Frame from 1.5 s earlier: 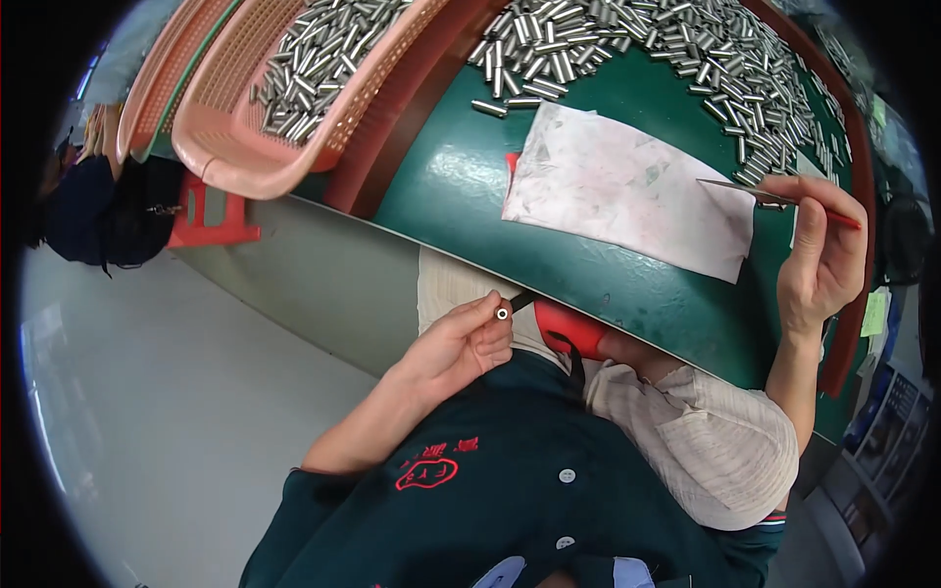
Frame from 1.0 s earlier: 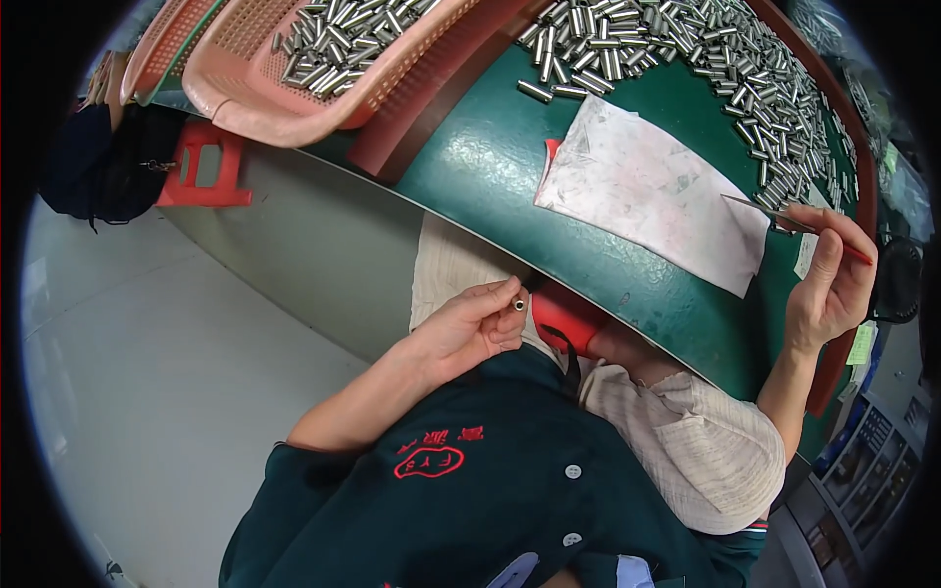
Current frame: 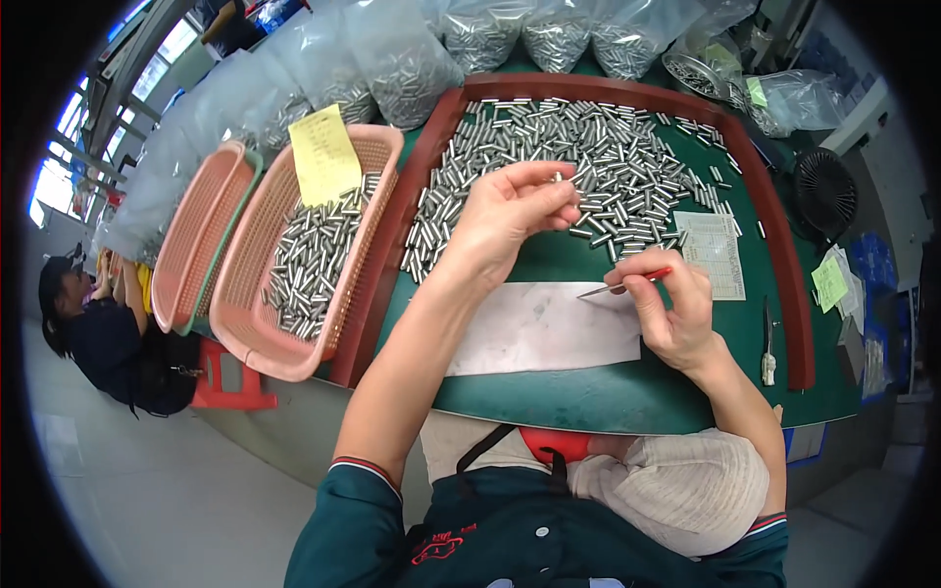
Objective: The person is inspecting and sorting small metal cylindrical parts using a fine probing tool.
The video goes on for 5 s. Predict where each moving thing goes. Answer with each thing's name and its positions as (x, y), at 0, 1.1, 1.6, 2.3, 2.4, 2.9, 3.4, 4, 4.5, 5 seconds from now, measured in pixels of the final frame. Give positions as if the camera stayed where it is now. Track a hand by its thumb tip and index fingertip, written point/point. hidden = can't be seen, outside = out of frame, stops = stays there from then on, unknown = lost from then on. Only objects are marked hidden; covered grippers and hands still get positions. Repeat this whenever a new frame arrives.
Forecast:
red-handled probing tool: (625, 284) (625, 288) (624, 286) (625, 286) (626, 285) (625, 287) (624, 286) (664, 269) (644, 279) (635, 277)
small metal cylinder: (560, 181) (553, 213) (443, 143) hidden hidden hidden hidden hidden hidden hidden
small metal cylinder: hidden hidden hidden hidden hidden (500, 186) (521, 195) (569, 232) (577, 245) (574, 236)
left hand: (561, 186)/(567, 175) (550, 212)/(560, 202) (433, 152)/(432, 133) (475, 244)/(452, 244) (476, 250)/(454, 247) (475, 176)/(484, 181) (507, 193)/(506, 191) (553, 226)/(554, 228) (568, 244)/(567, 241) (567, 238)/(564, 236)
right hand: (619, 277)/(620, 271) (611, 285)/(622, 281) (613, 282)/(624, 278) (614, 283)/(622, 277) (615, 283)/(623, 277) (614, 283)/(624, 276) (614, 282)/(622, 276) (659, 287)/(674, 269) (631, 291)/(649, 276) (616, 308)/(641, 285)

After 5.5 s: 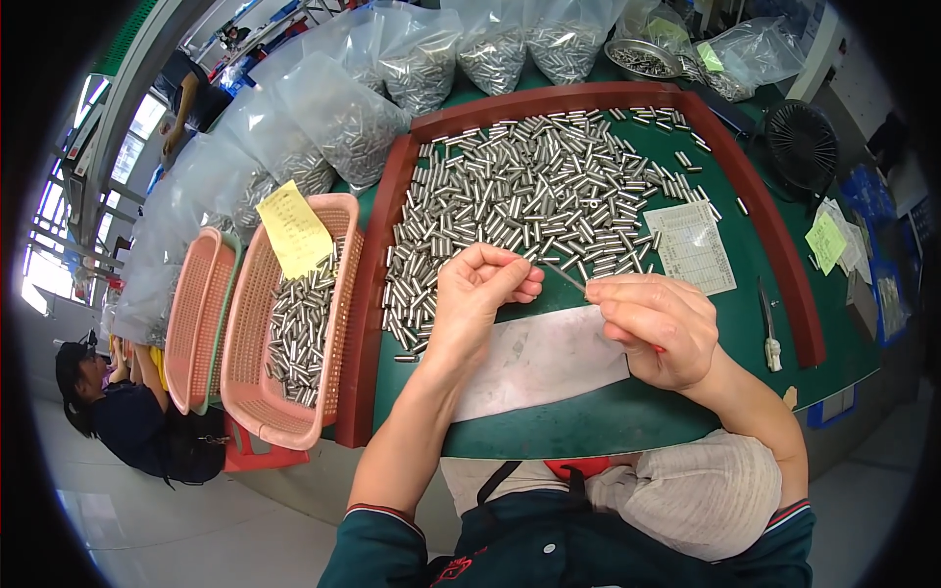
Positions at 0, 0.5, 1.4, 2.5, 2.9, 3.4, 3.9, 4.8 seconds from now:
red-handled probing tool: (604, 303) (590, 292) (607, 294) (602, 293) (589, 303) (620, 290) stops
left hand: (518, 260)/(516, 263) (519, 259)/(514, 259) (532, 281)/(526, 271) (527, 277)/(523, 269) (526, 279)/(527, 272) (528, 270)/(521, 258) (530, 275)/(521, 260) (523, 268)/(533, 265)
right hand: (589, 324)/(606, 308) (587, 309)/(591, 293) (600, 305)/(616, 290) (592, 308)/(609, 292) (582, 320)/(592, 310) (613, 305)/(630, 289) (605, 302)/(624, 290) (613, 298)/(629, 288)

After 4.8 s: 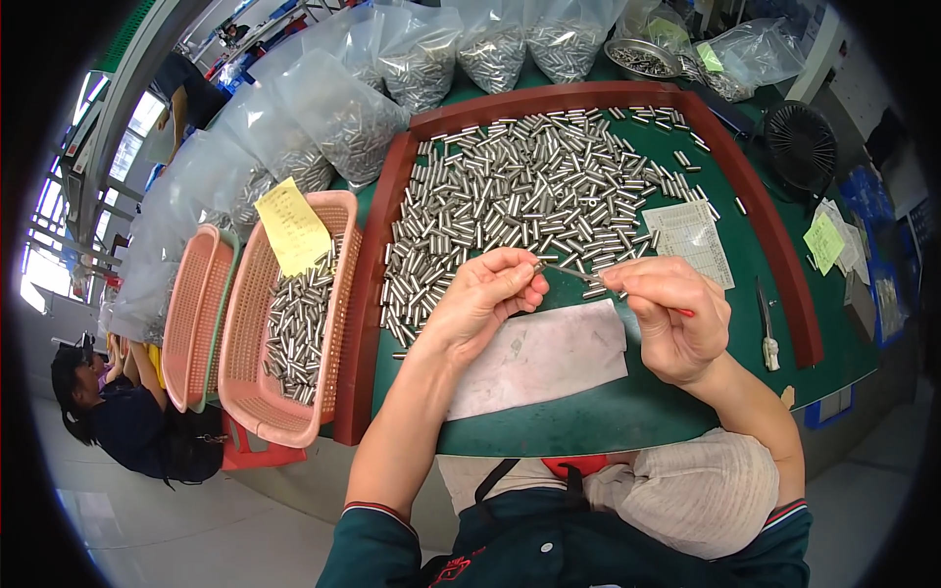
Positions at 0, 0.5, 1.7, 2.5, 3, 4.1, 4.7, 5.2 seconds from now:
red-handled probing tool: (619, 287) (595, 303) (639, 284) (623, 268) (644, 251) (674, 232) (662, 239) (661, 239)
small metal cylinder: (537, 266) (526, 262) (549, 277) (439, 469) (453, 478) (530, 236) (511, 266) (495, 259)
left hand: (522, 265)/(532, 262) (512, 260)/(522, 260) (536, 279)/(529, 271) (414, 455)/(434, 460) (438, 473)/(453, 478) (517, 214)/(535, 220) (503, 226)/(544, 240) (486, 222)/(516, 233)
right hand: (612, 296)/(628, 286) (591, 339)/(605, 329) (626, 271)/(636, 270) (634, 245)/(632, 239) (665, 234)/(651, 221) (674, 217)/(670, 212) (666, 223)/(663, 218) (662, 224)/(659, 219)

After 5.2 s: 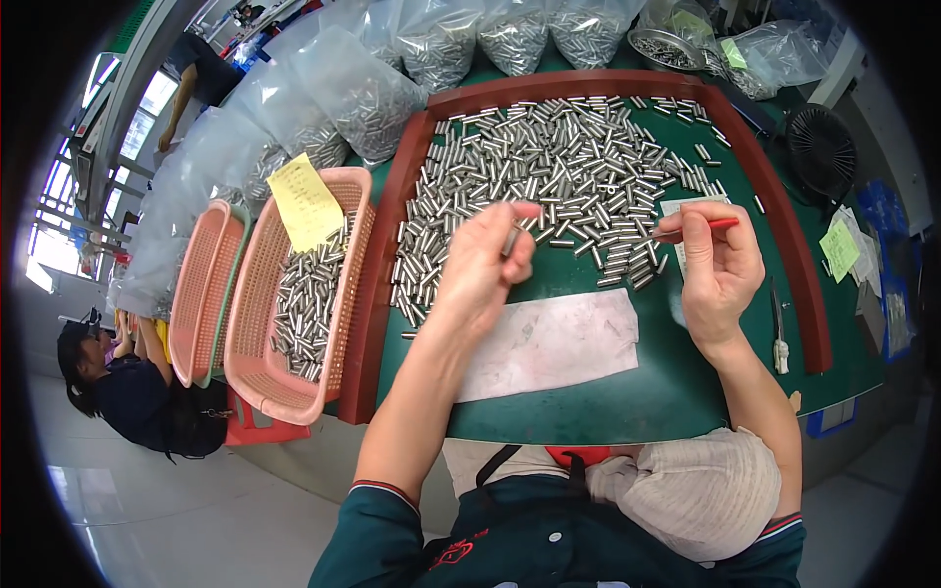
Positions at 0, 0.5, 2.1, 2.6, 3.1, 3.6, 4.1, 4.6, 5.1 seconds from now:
red-handled probing tool: (681, 231) (687, 230) (653, 272) (617, 294) (632, 284) (632, 282) (625, 284) (636, 278) (639, 273)
small metal cylinder: hidden hidden (570, 262) (564, 251) (554, 247) (559, 250) (565, 251) (545, 237) (558, 245)
left hand: (503, 203)/(533, 216) (506, 217)/(504, 209) (555, 259)/(565, 260) (553, 250)/(554, 245) (540, 240)/(544, 244) (545, 246)/(549, 247) (554, 250)/(556, 248) (535, 241)/(531, 234) (547, 257)/(547, 247)
right hand: (682, 215)/(679, 210) (682, 216)/(680, 210) (635, 271)/(655, 263) (600, 319)/(617, 296) (624, 300)/(633, 285) (624, 296)/(634, 279) (600, 301)/(624, 285) (628, 291)/(639, 277) (626, 276)/(642, 266)

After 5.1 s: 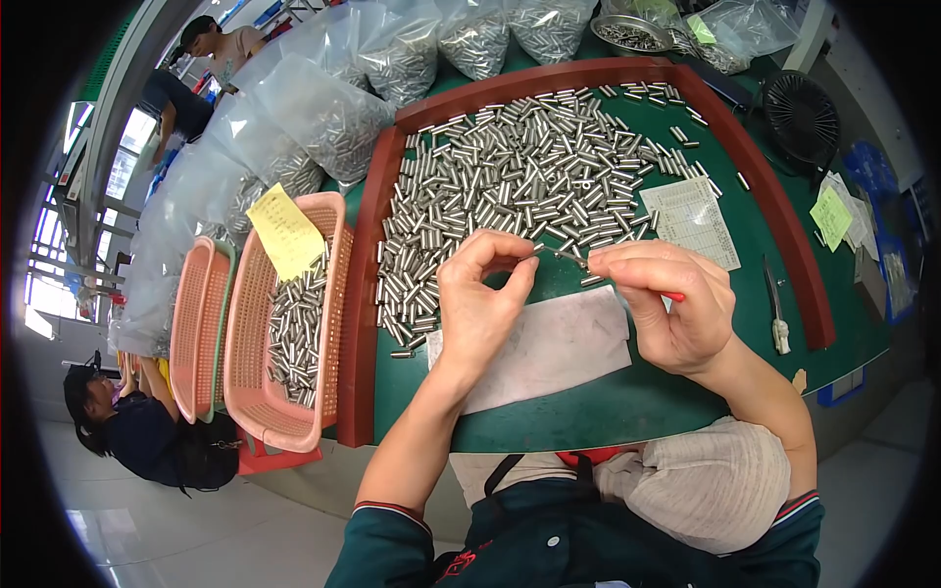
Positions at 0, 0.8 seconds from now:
red-handled probing tool: (615, 272) (586, 287)
right hand: (602, 276)/(616, 265) (590, 297)/(592, 286)

